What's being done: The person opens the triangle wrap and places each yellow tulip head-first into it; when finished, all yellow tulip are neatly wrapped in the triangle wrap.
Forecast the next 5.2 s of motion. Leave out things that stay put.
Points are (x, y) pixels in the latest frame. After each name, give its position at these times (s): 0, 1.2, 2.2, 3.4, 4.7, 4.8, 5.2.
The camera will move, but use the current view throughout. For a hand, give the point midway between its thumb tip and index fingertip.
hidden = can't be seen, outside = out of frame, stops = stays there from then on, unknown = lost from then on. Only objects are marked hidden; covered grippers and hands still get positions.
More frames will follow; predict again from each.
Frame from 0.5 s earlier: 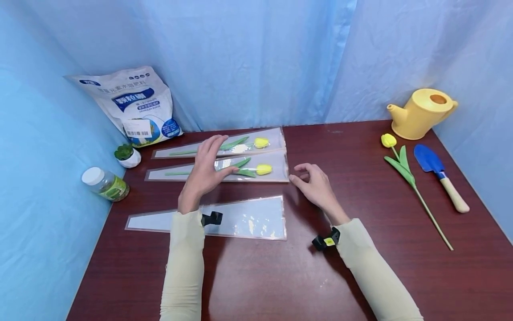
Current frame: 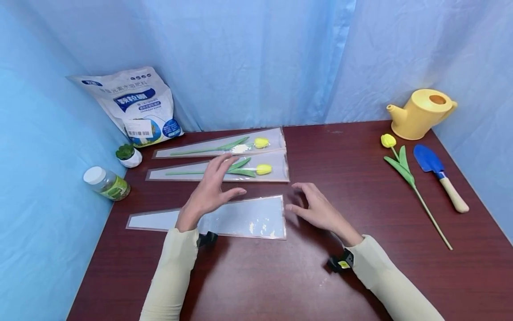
left hand: (246, 174) (269, 235) (267, 237) (267, 246) unknown
right hand: (294, 195) (288, 216) (280, 208) (284, 216) (284, 217) (285, 215) (284, 212)

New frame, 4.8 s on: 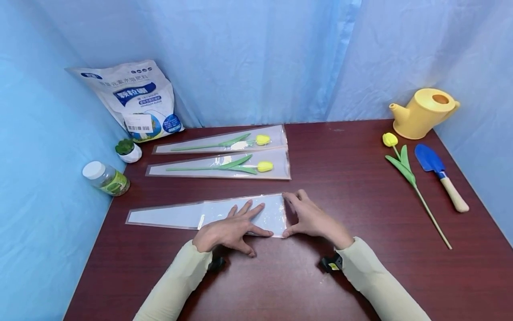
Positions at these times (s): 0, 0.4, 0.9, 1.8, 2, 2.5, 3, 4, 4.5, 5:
clear triangle wrap with white backing: (220, 213) (220, 213) (220, 214) (222, 213) (223, 210) (227, 207) (227, 208) (227, 206) stops
right hand: (286, 213) (285, 210) (275, 207) (288, 190) (290, 188) (291, 184) (288, 186) (290, 193) (293, 198) (295, 199)

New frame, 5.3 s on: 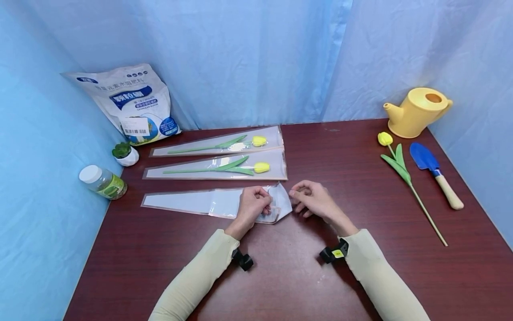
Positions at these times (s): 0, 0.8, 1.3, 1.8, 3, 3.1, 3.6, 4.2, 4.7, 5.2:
yellow tulip with green stem: (406, 177) (406, 177) (406, 177) (406, 177) (407, 176) (406, 176) (401, 177) (387, 173) (383, 170) (379, 169)
right hand: (295, 192) (346, 169) (396, 167) (416, 182) (418, 191) (418, 191) (410, 189) (388, 184) (382, 181) (376, 177)

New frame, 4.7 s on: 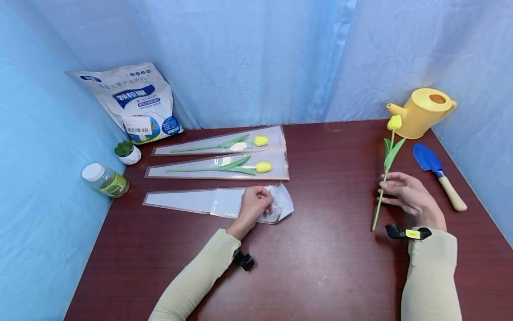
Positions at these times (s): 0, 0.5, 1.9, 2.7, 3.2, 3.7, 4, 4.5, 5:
yellow tulip with green stem: (386, 171) (382, 170) (368, 170) (364, 172) (362, 179) (357, 188) (355, 190) (347, 187) (337, 189)
right hand: (384, 182) (379, 177) (359, 172) (351, 172) (351, 178) (345, 187) (342, 189) (331, 187) (323, 188)

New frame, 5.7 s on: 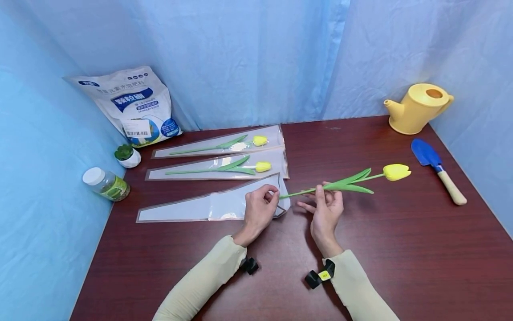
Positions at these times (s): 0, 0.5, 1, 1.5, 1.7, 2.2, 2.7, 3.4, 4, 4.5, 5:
yellow tulip with green stem: (326, 187) (323, 187) (310, 189) (297, 192) (293, 192) (291, 193) (283, 193) (280, 194) (279, 193) (278, 193) (266, 196)
right hand: (324, 184) (324, 181) (322, 181) (310, 185) (309, 184) (317, 185) (313, 185) (310, 187) (309, 185) (308, 186) (296, 189)

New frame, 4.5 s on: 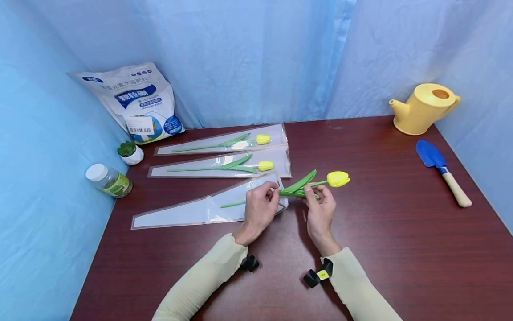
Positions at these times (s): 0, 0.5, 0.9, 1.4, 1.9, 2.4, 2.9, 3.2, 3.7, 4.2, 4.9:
clear triangle wrap with white backing: (220, 207) (221, 206) (220, 206) (220, 206) (221, 206) (221, 205) (223, 203) (226, 203) (234, 198) (237, 197) (240, 194)
yellow tulip with green stem: (281, 193) (269, 195) (265, 196) (259, 197) (251, 199) (251, 199) (250, 199) (254, 197) (261, 194) (264, 192) (265, 191)
left hand: (282, 189) (283, 188) (282, 187) (283, 188) (283, 188) (283, 188) (282, 183) (266, 173) (257, 193) (254, 192) (253, 188)
right hand: (311, 185) (299, 188) (303, 186) (298, 187) (291, 188) (295, 186) (293, 186) (297, 184) (304, 182) (306, 181) (308, 179)

